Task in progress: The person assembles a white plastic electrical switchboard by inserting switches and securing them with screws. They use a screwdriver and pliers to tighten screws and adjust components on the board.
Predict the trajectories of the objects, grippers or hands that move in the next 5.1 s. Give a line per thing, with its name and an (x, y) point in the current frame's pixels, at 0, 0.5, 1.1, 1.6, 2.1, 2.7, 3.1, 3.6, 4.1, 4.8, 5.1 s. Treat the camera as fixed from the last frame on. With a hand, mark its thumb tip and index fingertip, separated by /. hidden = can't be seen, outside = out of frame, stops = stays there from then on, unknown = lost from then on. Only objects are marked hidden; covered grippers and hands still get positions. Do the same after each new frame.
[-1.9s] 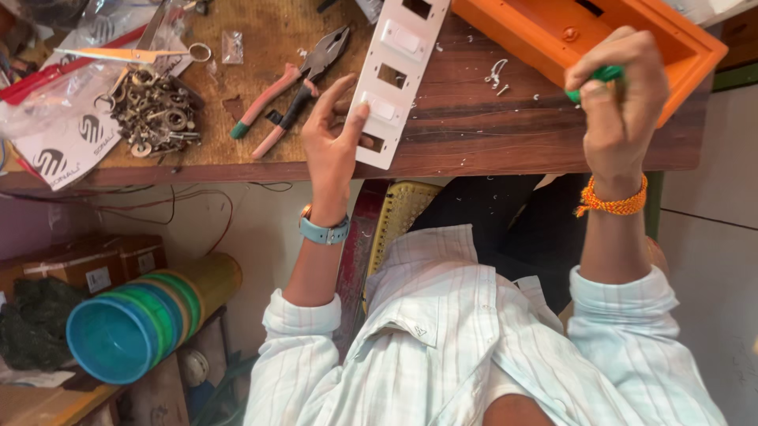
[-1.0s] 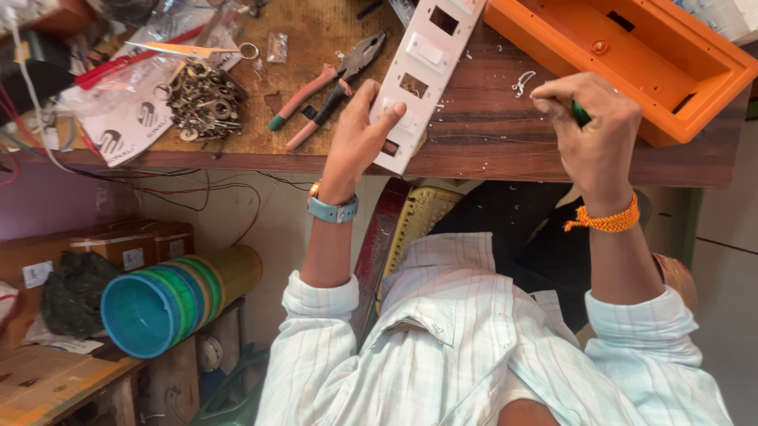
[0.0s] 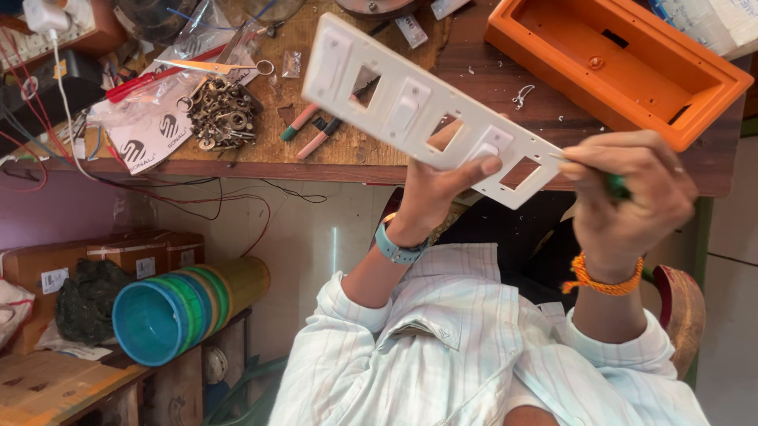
white plastic switchboard plate: (429, 115) (414, 114) (432, 106) (407, 114) (425, 107) (412, 117) (416, 111) (428, 107) stops
green-handled screwdriver: (617, 186) (590, 171) (562, 157) (521, 203) (559, 156) (590, 127) (594, 112) (475, 161) stops
small metal screw: (557, 155) (491, 124) (488, 127) hidden hidden hidden hidden hidden hidden hidden hidden
left hand: (498, 166)/(496, 122) (488, 160)/(483, 129) (478, 139)/(463, 102) (458, 152)/(410, 112) (413, 160)/(439, 123) (392, 172)/(429, 135) (401, 164)/(427, 133) (407, 164)/(414, 109) (414, 158)/(412, 108) (420, 156)/(415, 115) (420, 156)/(417, 118)
right hand: (559, 162)/(575, 156) (488, 128)/(500, 126) (517, 141)/(528, 135) (489, 177)/(499, 167) (514, 144)/(518, 139) (526, 99)/(534, 100) (529, 101)/(536, 101) (441, 154)/(439, 146) (429, 154)/(433, 144) (440, 151)/(444, 145) (436, 147)/(445, 142)

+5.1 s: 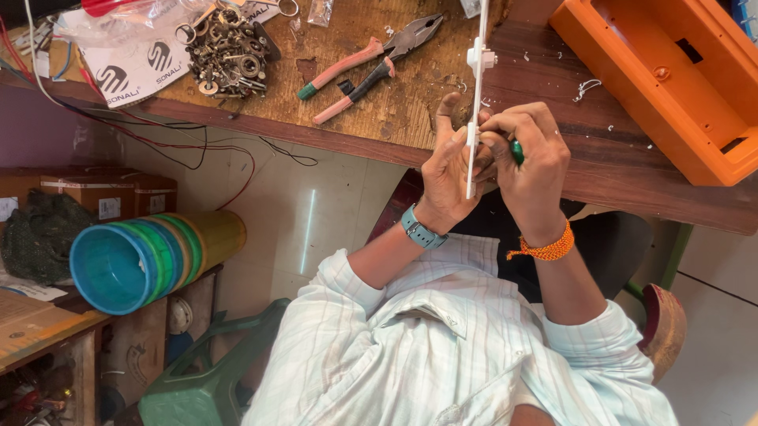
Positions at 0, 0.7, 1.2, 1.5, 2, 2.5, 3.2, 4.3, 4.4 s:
green-handled screwdriver: (518, 151) (522, 153) (523, 150) (523, 142) (523, 155) (528, 149) (537, 144) (543, 141) (544, 145)
left hand: (456, 134)/(455, 91) (460, 131)/(458, 98) (459, 135)/(457, 100) (458, 135)/(463, 95) (466, 126)/(462, 99) (468, 130)/(464, 101) (474, 130)/(469, 103) stops
right hand: (480, 127)/(491, 123) (483, 132)/(487, 123) (484, 130)/(492, 123) (483, 129)/(492, 124) (486, 132)/(493, 121) (488, 129)/(501, 123) (491, 133)/(500, 121) (501, 131)/(512, 120) (498, 134)/(507, 124)

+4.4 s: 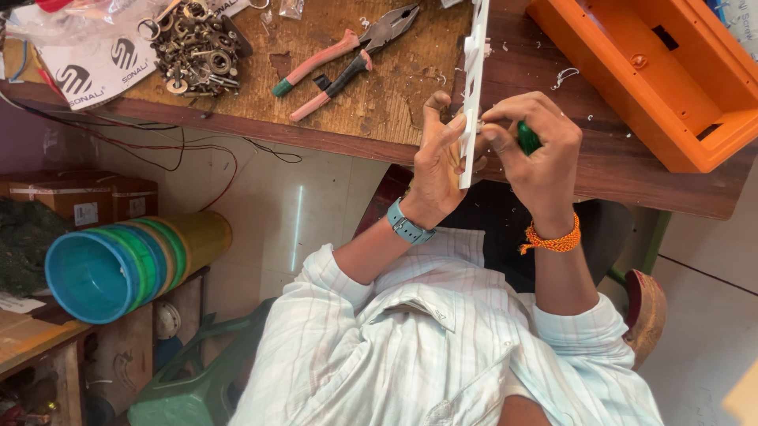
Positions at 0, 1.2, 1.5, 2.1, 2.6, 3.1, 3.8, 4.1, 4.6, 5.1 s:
right hand: (483, 127)/(492, 116) (483, 129)/(491, 109) (484, 127)/(488, 116) (505, 133)/(495, 115) (507, 141)/(490, 116) (500, 135)/(491, 115) (481, 117)/(487, 112) (482, 116)/(490, 113) (482, 118)/(491, 114) (492, 122)/(497, 113)

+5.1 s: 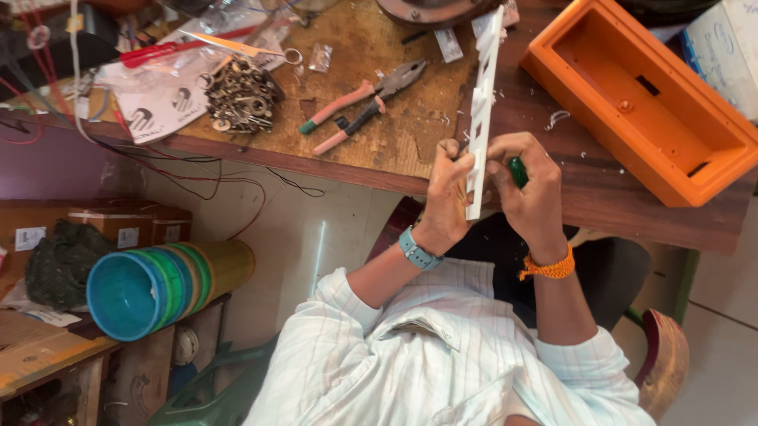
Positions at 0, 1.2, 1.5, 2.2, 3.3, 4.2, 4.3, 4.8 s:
white plastic switchboard plate: (483, 114) (488, 116) (485, 117) (491, 116) (503, 128) (498, 140) (502, 149) (501, 164)
green-handled screwdriver: (518, 172) (523, 173) (519, 166) (521, 168) (640, 156) (650, 193) (627, 206) (588, 216)
small metal screw: hidden hidden hidden hidden hidden (523, 181) (525, 191) (524, 205)
left hand: (467, 157)/(454, 150) (473, 158)/(459, 152) (473, 155)/(458, 151) (474, 155)/(459, 151) (515, 180)/(522, 157) (523, 198)/(520, 190) (526, 206)/(522, 197) (525, 219)/(519, 210)
right hand: (489, 159)/(495, 153) (494, 160)/(500, 153) (494, 158)/(500, 153) (495, 156)/(501, 150) (635, 155)/(640, 121) (706, 218)/(732, 171) (668, 232)/(681, 182) (572, 211)/(604, 200)

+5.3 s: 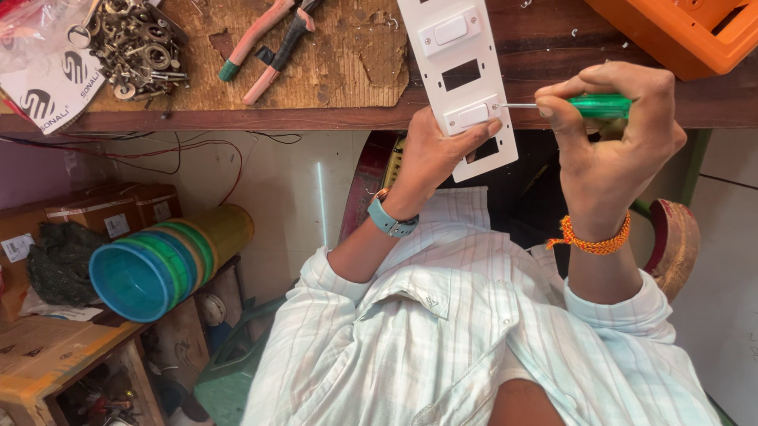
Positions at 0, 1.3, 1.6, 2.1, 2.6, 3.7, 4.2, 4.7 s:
white plastic switchboard plate: (457, 57) (462, 52) (459, 53) (459, 53) (453, 52) (462, 24) (464, 24) (459, 19)
green-handled screwdriver: (571, 106) (548, 128) (545, 136) (550, 155) (536, 128) (560, 115) (548, 122) (713, 127)
left hand: (499, 123)/(491, 120) (494, 123)/(487, 115) (492, 124)/(486, 118) (495, 123)/(490, 116) (493, 120)/(488, 115) (499, 104)/(492, 99) (501, 104)/(494, 97) (498, 131)/(484, 73)
right hand: (540, 100)/(593, 84) (521, 132)/(549, 103) (519, 137)/(543, 114) (522, 139)/(548, 111) (515, 141)/(545, 114) (523, 122)/(561, 93) (536, 133)/(565, 105) (683, 119)/(674, 106)

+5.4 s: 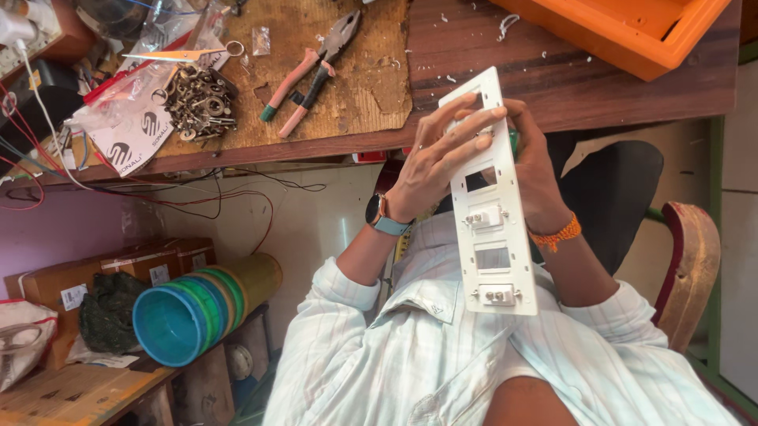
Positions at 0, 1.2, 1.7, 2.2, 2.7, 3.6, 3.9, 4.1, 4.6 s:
white plastic switchboard plate: (488, 199) (614, 215) (584, 163) (535, 146) (481, 143) (455, 136) stops
green-handled screwdriver: (514, 142) hidden hidden (562, 102) (497, 104) (498, 117) (613, 98) (546, 102) (531, 84)
pink-handled pliers: (317, 63) (290, 82) (308, 109) (362, 165) (376, 116) (372, 110) (374, 109) (377, 106) (380, 102)
left hand: (489, 169)/(490, 139) (301, 100)/(297, 112) (354, 152)/(339, 98) (369, 185)/(388, 191) (366, 151)/(350, 73) (370, 121)/(358, 93) (363, 122)/(360, 94) (362, 125)/(361, 93) (371, 122)/(367, 90)
right hand: (476, 168)/(485, 108) (477, 81)/(500, 31) (530, 114)/(556, 55) (515, 124)/(536, 45) (455, 130)/(464, 63) (476, 114)/(482, 59) (637, 69)/(634, 26) (575, 86)/(579, 47) (534, 91)/(532, 66)

